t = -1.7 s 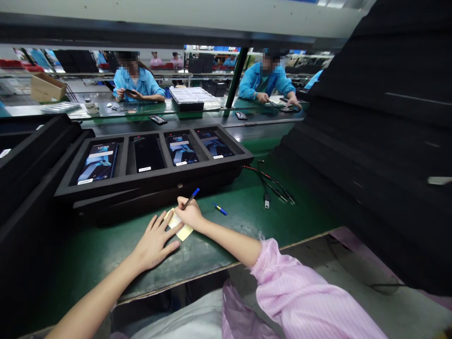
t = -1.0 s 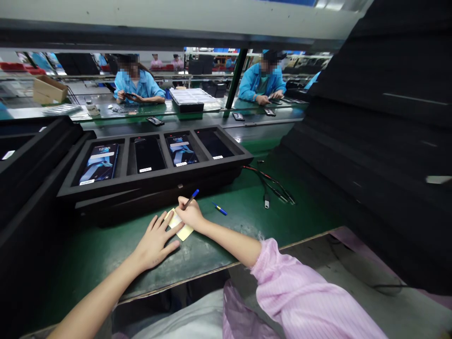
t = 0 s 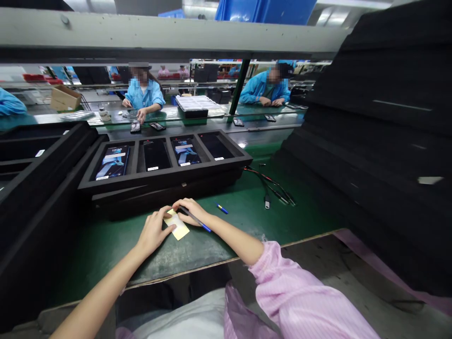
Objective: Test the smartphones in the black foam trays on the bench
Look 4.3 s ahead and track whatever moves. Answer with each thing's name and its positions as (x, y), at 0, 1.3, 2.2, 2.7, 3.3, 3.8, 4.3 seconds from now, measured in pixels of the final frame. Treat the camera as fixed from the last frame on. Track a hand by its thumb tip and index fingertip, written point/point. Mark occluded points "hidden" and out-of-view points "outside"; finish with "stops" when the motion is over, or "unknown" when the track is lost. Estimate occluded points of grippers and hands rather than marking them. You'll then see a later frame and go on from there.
blue ballpoint pen: (196, 219) (199, 226) (166, 161) (162, 149) (161, 157) (177, 173) (211, 224)
yellow sticker sheet: (177, 224) (175, 225) (176, 225) (175, 225) (176, 226) (169, 211) (199, 213)
small white sticker: hidden (174, 207) (156, 154) (157, 160) (159, 160) stops
left hand: (173, 225)/(171, 209) (171, 219)/(169, 223) (171, 221)/(170, 221) (171, 221)/(169, 221) (171, 221)/(170, 221) (166, 214)/(166, 212) (175, 226)/(173, 206)
right hand: (180, 215)/(172, 210) (176, 201)/(175, 206) (162, 154)/(157, 156) (158, 161)/(160, 163) (163, 159)/(163, 154) (155, 162)/(158, 164) (203, 209)/(205, 208)

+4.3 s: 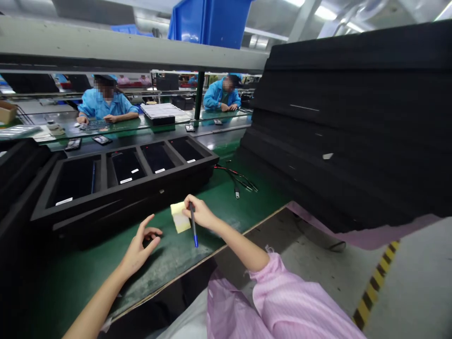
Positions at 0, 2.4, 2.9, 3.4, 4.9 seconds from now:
blue ballpoint pen: (194, 224) (245, 186) stops
yellow sticker sheet: (180, 217) (229, 181) stops
small white sticker: (134, 170) (137, 191) outside outside outside
black foam tray of phones: (140, 167) (145, 184) outside outside outside
black foam tray of phones: (147, 196) (147, 196) (147, 196) (147, 196) (154, 180)
left hand: (158, 236)/(153, 216) outside unknown
right hand: (183, 212)/(185, 210) (223, 160)/(222, 168) (134, 120)/(137, 119) outside/(14, 140) (222, 175)/(214, 173)

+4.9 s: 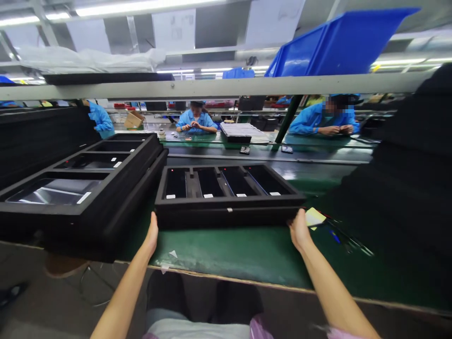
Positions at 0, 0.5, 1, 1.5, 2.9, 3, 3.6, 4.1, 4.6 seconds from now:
black foam tray of phones: (222, 186) (231, 211) stops
black foam tray of phones: (227, 216) (239, 254) (239, 254) hidden hidden hidden hidden hidden hidden
left hand: (165, 219)/(165, 216) (138, 245)/(146, 227) (189, 206)/(187, 211) (187, 206)/(186, 206) stops
right hand: (300, 208)/(289, 204) (335, 209)/(325, 205) (269, 192)/(280, 194) (274, 185)/(276, 192) (275, 188)/(286, 193) stops

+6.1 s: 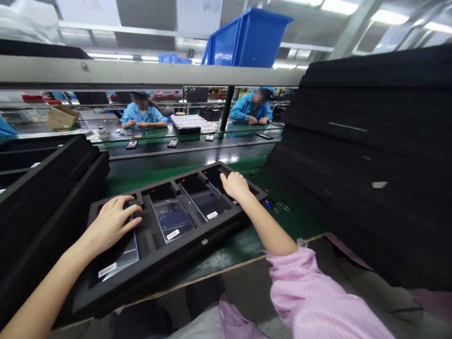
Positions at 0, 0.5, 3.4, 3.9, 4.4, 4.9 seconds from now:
left hand: (141, 216)/(141, 212) (154, 217)/(179, 202) (148, 212)/(174, 199) (145, 216)/(180, 198) (147, 220)/(174, 200) (147, 219)/(175, 201)
right hand: (221, 175)/(230, 177) (186, 197)/(197, 181) (185, 200)/(198, 181) (188, 198)/(198, 184) stops

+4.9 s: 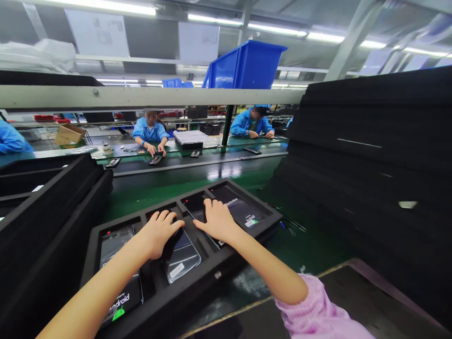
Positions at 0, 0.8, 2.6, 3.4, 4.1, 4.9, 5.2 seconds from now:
black foam tray of phones: (193, 239) (192, 240) outside outside stops
black foam tray of phones: hidden (169, 290) (169, 290) (169, 290) (196, 252) (196, 225) (194, 225)
left hand: (151, 248)/(181, 224) (92, 280)/(78, 259) unknown
right hand: (195, 221)/(206, 206) (252, 201)/(259, 205) (64, 153)/(92, 150) (124, 179)/(125, 176) (225, 204)/(232, 202) (225, 190)/(230, 189) (224, 192)/(231, 191)

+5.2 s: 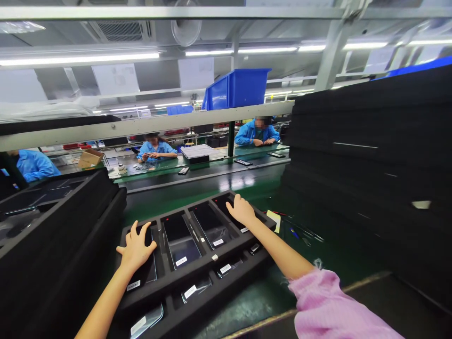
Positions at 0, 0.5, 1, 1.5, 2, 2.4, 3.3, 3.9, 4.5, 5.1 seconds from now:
left hand: (150, 240)/(149, 226) (151, 241)/(149, 227) (150, 242)/(149, 228) (151, 242)/(149, 230) (152, 242)/(148, 230) (153, 241)/(149, 231) (153, 241)/(149, 230) (153, 240)/(149, 231) (193, 235)/(193, 234) (189, 231)/(188, 232)
right hand: (229, 204)/(236, 202) (227, 205)/(235, 204) (227, 204)/(235, 203) (227, 204)/(235, 205) (228, 206)/(236, 205) (228, 206)/(237, 206) (228, 206)/(236, 205) (230, 203)/(235, 202) (199, 214)/(205, 209) (202, 213)/(210, 212)

